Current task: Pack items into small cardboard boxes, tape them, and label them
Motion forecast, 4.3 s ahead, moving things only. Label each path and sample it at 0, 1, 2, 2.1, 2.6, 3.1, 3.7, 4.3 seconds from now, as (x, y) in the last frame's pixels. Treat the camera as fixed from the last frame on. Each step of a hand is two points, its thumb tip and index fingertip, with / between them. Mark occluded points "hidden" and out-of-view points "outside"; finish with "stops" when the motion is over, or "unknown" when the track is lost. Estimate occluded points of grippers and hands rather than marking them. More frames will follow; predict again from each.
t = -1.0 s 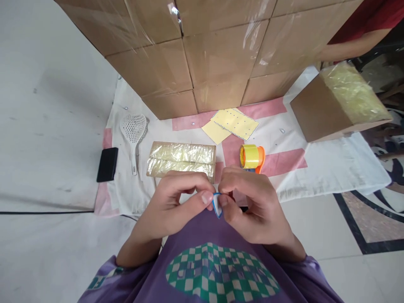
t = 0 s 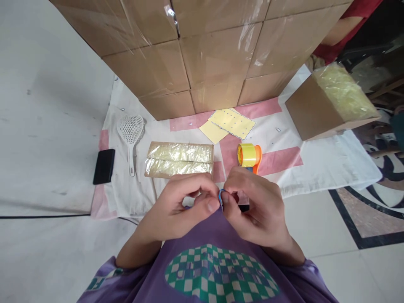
small blue-edged white label: (221, 199) (227, 212) (228, 218) (229, 218) (231, 217) (231, 216) (236, 216) (237, 213)
left hand: (218, 200)/(215, 206) (225, 211)/(220, 218) (230, 213)/(222, 227) (231, 215)/(222, 228) (231, 213)/(224, 226) (226, 217)/(225, 228) (228, 216)/(230, 229) (228, 214)/(230, 228)
right hand: (222, 196)/(229, 205) (230, 209)/(236, 221) (233, 214)/(237, 230) (234, 215)/(238, 231) (234, 214)/(241, 230) (236, 216)/(242, 232) (238, 217)/(249, 235) (244, 215)/(251, 232)

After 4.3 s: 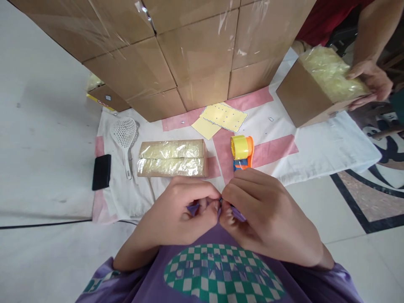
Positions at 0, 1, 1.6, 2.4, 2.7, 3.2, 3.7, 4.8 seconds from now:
small blue-edged white label: (221, 202) (224, 201) (221, 201) (217, 198) (216, 186) (211, 162) hidden (205, 165)
left hand: (213, 204)/(214, 217) (216, 201)/(214, 211) (213, 196)/(213, 205) (215, 191)/(212, 206) (213, 186)/(214, 194) (147, 139)/(138, 139) (145, 142)/(148, 150) (145, 142)/(148, 150)
right hand: (226, 202)/(235, 219) (228, 196)/(233, 206) (225, 197)/(224, 204) (223, 201)/(221, 207) (220, 194)/(220, 197) (217, 159)/(218, 168) (206, 158)/(213, 165) (221, 168)/(217, 167)

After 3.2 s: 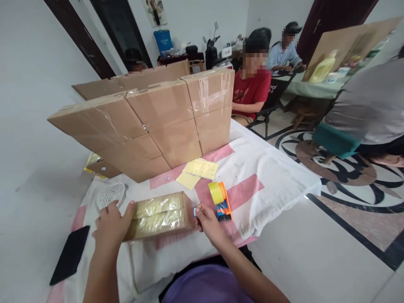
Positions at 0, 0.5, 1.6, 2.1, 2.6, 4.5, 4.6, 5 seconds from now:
small taped cardboard box: (159, 216) (158, 216) (156, 214) (156, 216) (158, 222) (157, 219) (153, 215) (178, 219)
left hand: (134, 199)/(125, 201) (131, 203)/(133, 212) (132, 203)/(133, 212) (131, 203)/(131, 213) (132, 205)/(134, 214) unknown
right hand: (195, 206)/(198, 215) (188, 208)/(196, 214) (205, 215)/(201, 216) (200, 215)/(194, 212) (196, 212)/(193, 214) (178, 239)/(183, 189) (176, 241)/(186, 186) (205, 221)/(201, 199)

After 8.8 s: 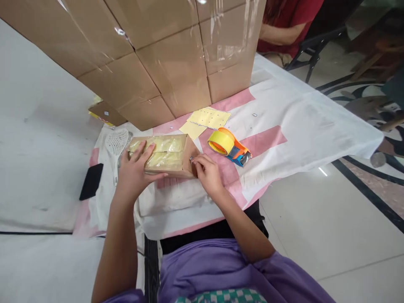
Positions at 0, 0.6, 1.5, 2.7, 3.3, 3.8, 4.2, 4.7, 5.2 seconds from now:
small taped cardboard box: (164, 156) (156, 155) (160, 151) (168, 149) (167, 154) (164, 157) (164, 156) (172, 165) (240, 140)
small blue-edged white label: (192, 160) (188, 159) (183, 159) (188, 152) (188, 152) (189, 152) (189, 155) (185, 171) (288, 150)
left hand: (165, 171)/(154, 143) (168, 170)/(155, 143) (164, 167)/(153, 141) (183, 164)/(190, 129) (185, 161)/(191, 130) (186, 163)/(190, 130) (183, 168)/(186, 125) (168, 191)/(168, 128) (259, 166)/(298, 65)
right hand: (196, 163)/(190, 163) (192, 162)/(188, 161) (188, 160)/(178, 159) (195, 160)/(184, 153) (196, 159)/(185, 154) (199, 158)/(189, 154) (198, 161)/(197, 142) (190, 197)/(204, 146) (262, 176)/(304, 124)

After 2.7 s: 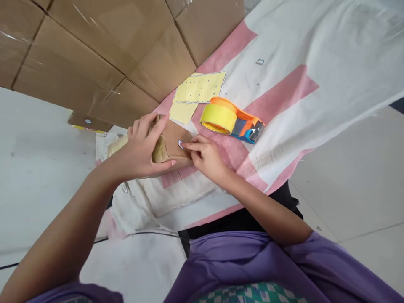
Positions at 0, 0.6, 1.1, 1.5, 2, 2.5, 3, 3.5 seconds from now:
small taped cardboard box: (155, 146) (156, 153) (153, 158) (154, 156) (158, 170) (239, 112) outside outside
small blue-edged white label: (181, 144) (181, 144) (181, 144) (179, 149) (170, 179) hidden hidden hidden
left hand: (176, 162)/(169, 114) (177, 158)/(171, 115) (178, 160)/(169, 115) (176, 168)/(158, 110) (156, 211)/(101, 130) unknown
right hand: (192, 151)/(175, 147) (194, 148)/(177, 147) (196, 147)/(183, 145) (195, 153)/(187, 128) (191, 204)/(189, 136) (293, 166)/outside (318, 37)/outside (341, 63)/(332, 56)

